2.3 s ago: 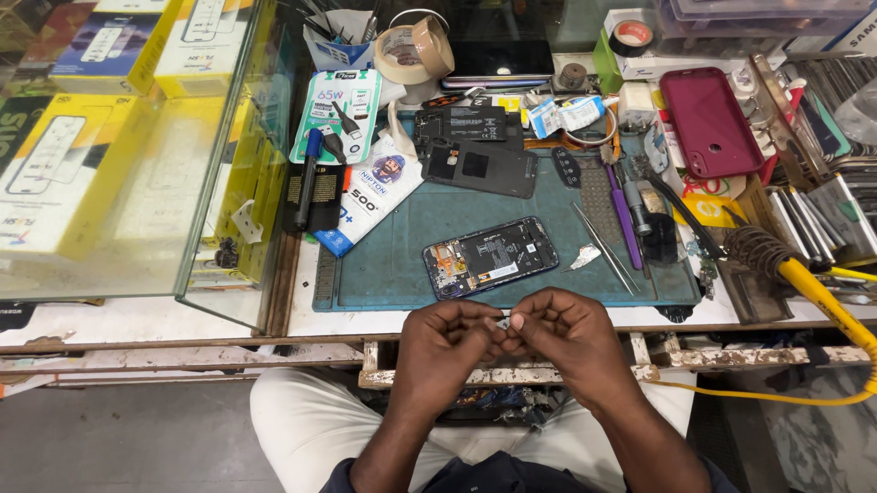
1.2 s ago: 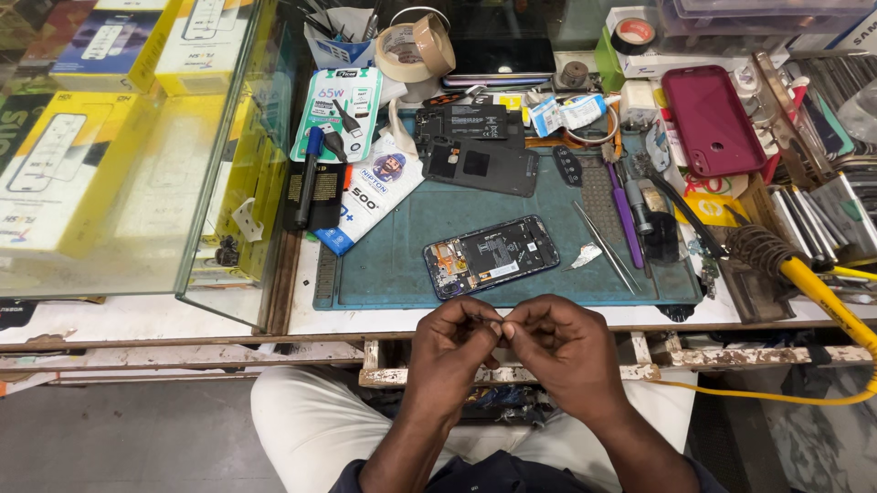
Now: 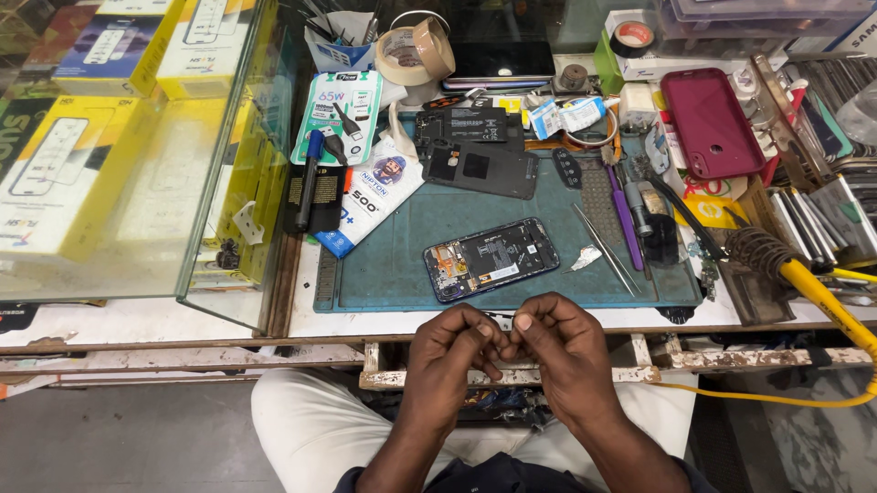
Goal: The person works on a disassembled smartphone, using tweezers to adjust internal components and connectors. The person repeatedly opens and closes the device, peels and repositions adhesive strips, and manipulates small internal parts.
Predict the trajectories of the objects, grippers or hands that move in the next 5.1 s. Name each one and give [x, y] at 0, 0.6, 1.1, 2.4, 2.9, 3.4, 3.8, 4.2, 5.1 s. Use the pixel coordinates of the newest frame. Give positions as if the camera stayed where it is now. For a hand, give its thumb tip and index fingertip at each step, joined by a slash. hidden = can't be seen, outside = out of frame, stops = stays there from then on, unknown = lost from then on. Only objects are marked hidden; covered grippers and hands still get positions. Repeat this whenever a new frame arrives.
thin black flex strip: [502, 316] [495, 317] [571, 270] [462, 213] [458, 220] [457, 209] stops
left hand: [485, 324]/[495, 336] [451, 324]/[453, 316] [331, 299]/[342, 307] [401, 268]/[400, 259] [400, 272]/[398, 263] [400, 269]/[399, 263] [401, 270]/[398, 264] [387, 274]/[394, 248] [443, 293]/[423, 230]
right hand: [524, 318]/[520, 320] [517, 325]/[517, 323] [585, 265]/[586, 262] [474, 209]/[480, 205] [473, 219]/[475, 212] [471, 209]/[474, 203] [472, 209]/[474, 203] [502, 274]/[488, 220] [526, 292]/[495, 218]

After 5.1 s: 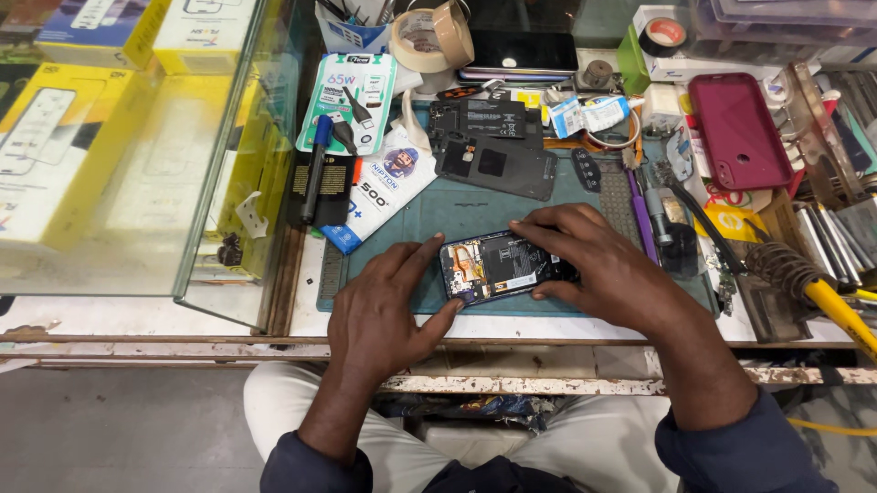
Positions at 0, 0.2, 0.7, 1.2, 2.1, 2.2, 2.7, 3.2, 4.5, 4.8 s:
left hand: [454, 302]/[436, 234] [458, 305]/[438, 235] [461, 329]/[437, 240] [459, 315]/[441, 221] [472, 297]/[444, 208] [470, 298]/[444, 211] [473, 297]/[446, 212] [476, 299]/[448, 211] [483, 302]/[454, 210] [496, 283]/[455, 195]
right hand: [541, 303]/[513, 225] [540, 302]/[517, 227] [539, 303]/[523, 219] [536, 294]/[532, 217] [530, 293]/[542, 211] [530, 293]/[543, 211] [532, 294]/[543, 211] [530, 298]/[539, 217] [512, 311]/[516, 228] [511, 294]/[500, 238]

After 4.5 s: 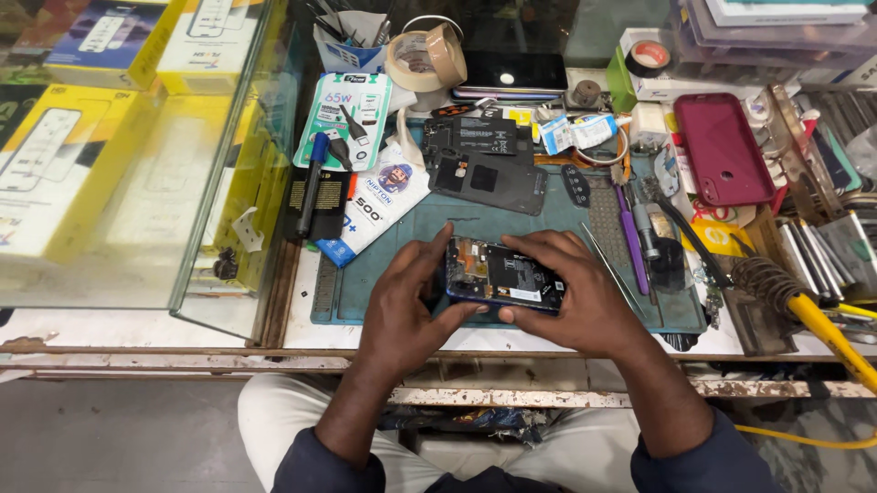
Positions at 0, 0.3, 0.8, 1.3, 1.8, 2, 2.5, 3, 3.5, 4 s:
opened smartphone with blue frame: [510, 275] [502, 271] [533, 259] [528, 260] [518, 255] [516, 254] [504, 269] [500, 293] [504, 299] [511, 304]
left hand: [475, 312]/[446, 222] [487, 293]/[446, 207] [476, 264]/[480, 178] [504, 263]/[473, 182] [527, 265]/[457, 176] [526, 269]/[469, 178] [516, 313]/[477, 187] [487, 344]/[479, 222] [488, 348]/[482, 237] [484, 354]/[486, 243]
right hand: [503, 320]/[506, 239] [501, 304]/[491, 248] [581, 267]/[527, 232] [576, 263]/[532, 229] [541, 269]/[516, 235] [543, 283]/[512, 237] [511, 324]/[515, 235] [496, 352]/[509, 252] [497, 359]/[510, 254] [504, 355]/[521, 252]

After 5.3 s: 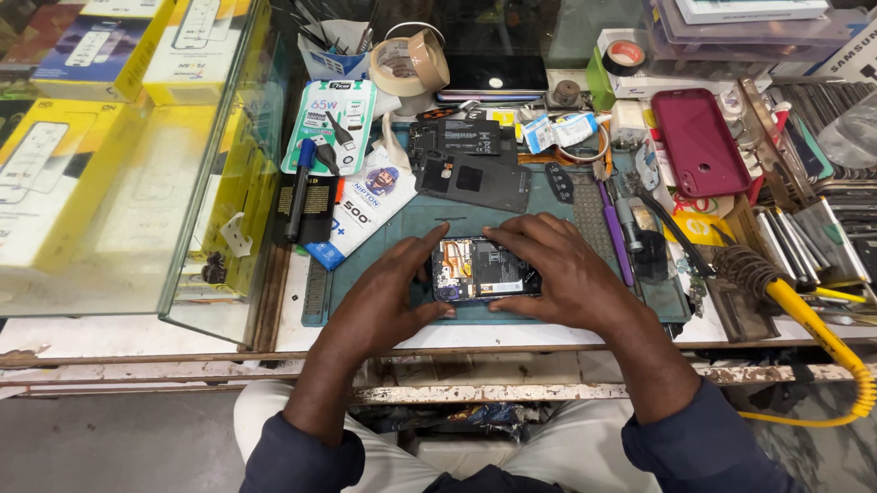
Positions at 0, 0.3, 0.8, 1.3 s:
opened smartphone with blue frame: [496, 267] [494, 267] [496, 271] [532, 252]
left hand: [453, 321]/[447, 219] [454, 320]/[445, 230] [456, 325]/[444, 218] [502, 224]/[490, 178]
right hand: [496, 316]/[485, 232] [497, 314]/[485, 231] [494, 311]/[486, 232] [567, 264]/[514, 240]

